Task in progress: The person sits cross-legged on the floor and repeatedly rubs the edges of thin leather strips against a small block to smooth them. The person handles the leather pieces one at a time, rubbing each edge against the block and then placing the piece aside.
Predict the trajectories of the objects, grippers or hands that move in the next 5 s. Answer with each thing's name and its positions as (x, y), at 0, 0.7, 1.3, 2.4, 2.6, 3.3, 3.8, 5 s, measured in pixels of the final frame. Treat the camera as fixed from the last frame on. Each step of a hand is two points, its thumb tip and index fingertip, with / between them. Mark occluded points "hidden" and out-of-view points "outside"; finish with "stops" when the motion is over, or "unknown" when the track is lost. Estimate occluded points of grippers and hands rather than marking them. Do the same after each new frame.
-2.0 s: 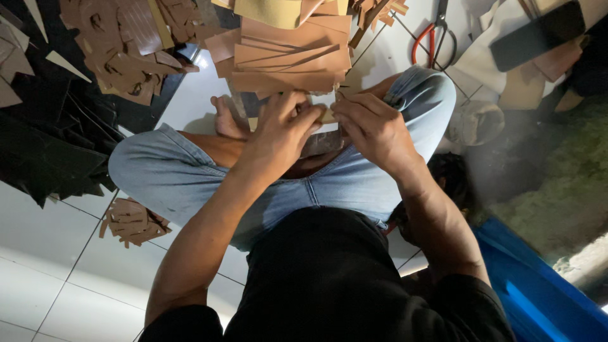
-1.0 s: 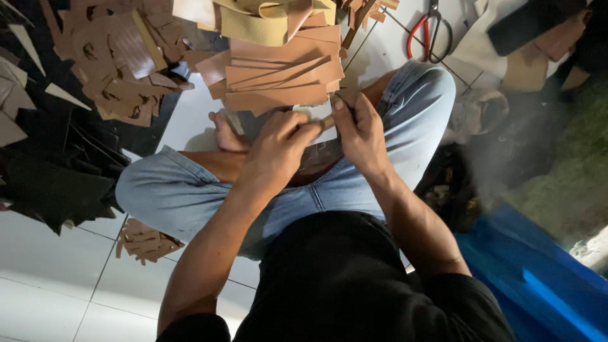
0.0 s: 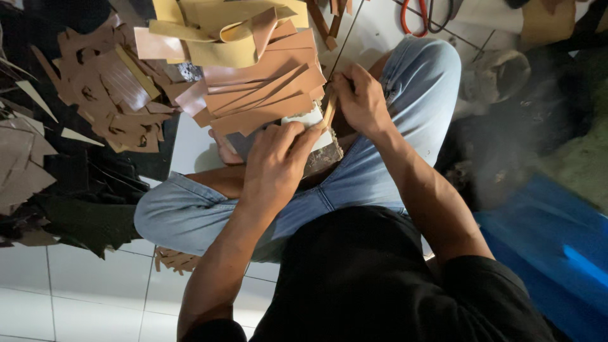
tan leather strip: (328, 116) (347, 72) hidden hidden hidden hidden hidden hidden
tan leather strip: (263, 114) (263, 114) (288, 142) (302, 135) (319, 117) (330, 121) (339, 110) hidden
tan leather strip: hidden hidden (285, 99) (285, 99) (285, 99) (285, 99) (285, 99) (305, 134)
left hand: (308, 146)/(322, 125) (310, 142)/(314, 114) (304, 160)/(306, 141) (309, 145)/(316, 129) (322, 136)/(325, 121) (313, 143)/(325, 126) (320, 140)/(331, 122) (313, 155)/(305, 134)
right hand: (338, 77)/(342, 77) (379, 18)/(380, 20) (339, 125)/(337, 110) (349, 113)/(341, 98) (333, 99)/(334, 97) (343, 80)/(346, 87) (348, 67)/(355, 73) (332, 129)/(321, 113)

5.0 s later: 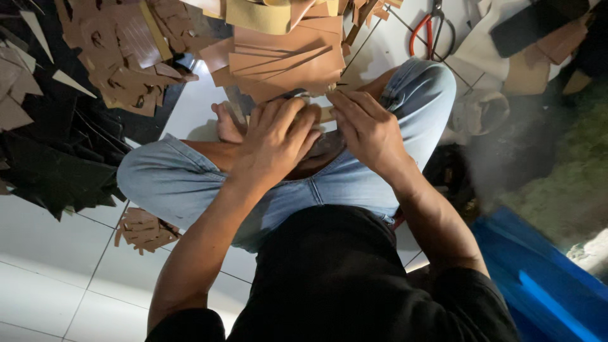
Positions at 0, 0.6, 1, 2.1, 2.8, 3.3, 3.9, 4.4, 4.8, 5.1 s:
tan leather strip: (312, 114) (320, 114) (329, 107) (334, 115) (342, 105) hidden hidden hidden hidden hidden
tan leather strip: (295, 76) (295, 76) (295, 76) (295, 76) (295, 76) (305, 72) (304, 70) (310, 109) (310, 113) (318, 113)
left hand: (315, 134)/(313, 110) (310, 130)/(319, 112) (321, 126)/(326, 105) (317, 127)/(338, 103) (325, 123)/(340, 106) (317, 82)/(314, 55) (307, 94)/(318, 67) (330, 125)/(327, 98) (328, 124)/(326, 102) (326, 125)/(330, 109)
right hand: (338, 113)/(333, 93) (351, 123)/(334, 109) (344, 99)/(346, 98) (351, 82)/(356, 87) (361, 64)/(363, 69) (375, 34)/(387, 13) (355, 86)/(350, 72) (346, 124)/(341, 106) (346, 109)/(341, 95) (357, 115)/(342, 100)

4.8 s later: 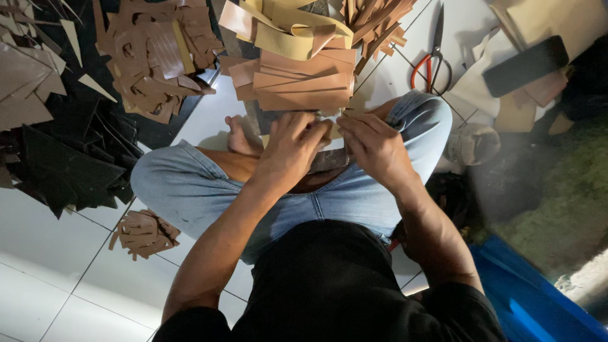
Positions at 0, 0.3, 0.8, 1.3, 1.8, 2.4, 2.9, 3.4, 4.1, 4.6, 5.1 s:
tan leather strip: (312, 134) (319, 134) (332, 129) (338, 133) (345, 126) (386, 112) hidden hidden hidden hidden hidden
tan leather strip: (304, 98) (304, 98) (304, 98) (304, 98) (304, 98) (304, 98) (322, 131) (325, 135) (339, 130) stops
left hand: (328, 145)/(327, 125) (326, 145)/(330, 131) (330, 140)/(335, 128) (322, 145)/(335, 133) (328, 141)/(341, 125) (343, 142)/(344, 125) (322, 146)/(329, 132) (323, 147)/(329, 135) (332, 143)/(340, 129) (320, 148)/(334, 136) (322, 145)/(342, 127)
right hand: (346, 133)/(342, 119) (355, 139)/(342, 123) (343, 119)/(347, 122) (353, 113)/(351, 118) (360, 99)/(363, 107) (431, 106)/(430, 110) (350, 140)/(350, 126) (349, 137)/(342, 126) (349, 117)/(348, 121) (352, 117)/(351, 121) (352, 109)/(355, 112)

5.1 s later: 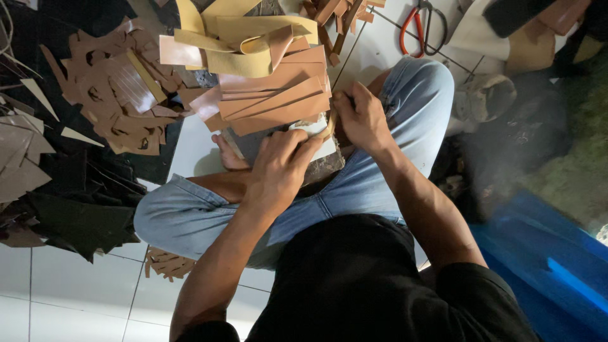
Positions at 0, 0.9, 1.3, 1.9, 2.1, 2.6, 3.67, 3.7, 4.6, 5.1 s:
tan leather strip: (325, 132) (340, 97) hidden hidden hidden hidden hidden hidden hidden hidden
tan leather strip: (280, 115) (280, 115) (282, 113) (298, 147) (299, 148) (314, 144) (324, 130) (324, 130) (368, 102) hidden
tan leather strip: hidden hidden hidden (273, 102) (273, 102) (273, 102) (273, 102) (273, 102) (273, 102) (308, 132)
left hand: (308, 154)/(325, 133) (325, 151)/(328, 132) (300, 118)/(293, 104) (308, 153)/(305, 133) (310, 153)/(309, 136) (308, 157)/(312, 145) (307, 152)/(317, 136) (307, 152)/(317, 135) (332, 153)/(334, 130) (307, 156)/(314, 135)
right hand: (339, 95)/(344, 96) (362, 47)/(364, 52) (367, 42)/(373, 31) (326, 141)/(324, 127) (329, 142)/(325, 130) (346, 144)/(333, 135) (341, 90)/(348, 97) (342, 89)/(348, 96) (424, 73)/(421, 80) (337, 151)/(340, 141)

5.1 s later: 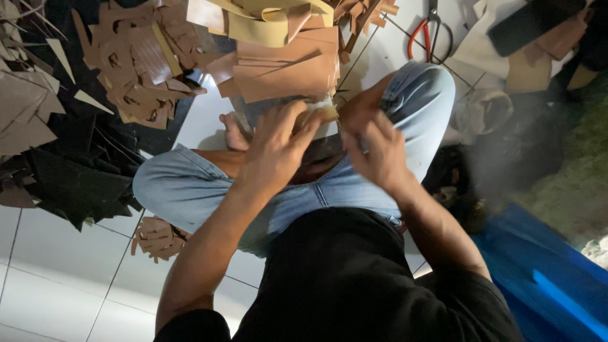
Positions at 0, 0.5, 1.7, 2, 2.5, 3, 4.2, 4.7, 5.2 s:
tan leather strip: (312, 116) (306, 125) (326, 124) (329, 124) (330, 125) (339, 115) hidden hidden hidden
tan leather strip: (285, 82) (285, 82) (285, 82) (285, 82) (285, 82) (285, 82) (307, 127) (309, 129) (325, 122)
left hand: (309, 134)/(318, 114) (307, 134)/(315, 115) (314, 136)/(322, 127) (313, 137)/(324, 122) (315, 136)/(331, 117) (332, 133)/(336, 119) (311, 139)/(311, 120) (321, 137)/(319, 121) (326, 135)/(325, 124)
right hand: (337, 135)/(341, 123) (336, 118)/(330, 107) (340, 103)/(343, 107) (344, 98)/(345, 103) (347, 88)/(353, 94) (352, 83)/(354, 88) (338, 124)/(335, 106) (340, 128)/(334, 116) (349, 109)/(346, 105)

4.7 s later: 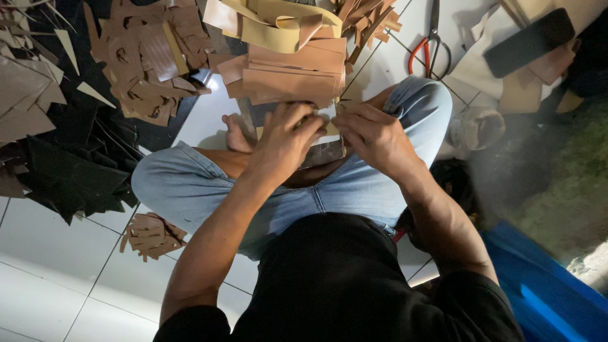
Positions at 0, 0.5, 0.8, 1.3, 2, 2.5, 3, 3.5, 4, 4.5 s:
tan leather strip: (313, 127) (329, 122) (331, 122) (332, 122) (360, 102) hidden hidden hidden hidden hidden
tan leather strip: (289, 85) (289, 85) (289, 85) (289, 85) (289, 85) (331, 118) (312, 126) (320, 126) (329, 122) (334, 123)
left hand: (323, 137)/(322, 121) (329, 135)/(328, 124) (321, 136)/(328, 125) (318, 135)/(334, 119) (327, 137)/(339, 118) (330, 129)/(334, 120) (311, 134)/(316, 116) (318, 143)/(325, 127) (327, 136)/(333, 121) (320, 139)/(331, 125)
right hand: (343, 129)/(338, 117) (352, 112)/(349, 108) (345, 106)/(346, 108) (351, 93)/(356, 97) (387, 73)/(390, 76) (320, 195)/(330, 175) (338, 125)/(334, 111) (348, 134)/(337, 117) (343, 111)/(342, 110) (348, 104)/(347, 105)

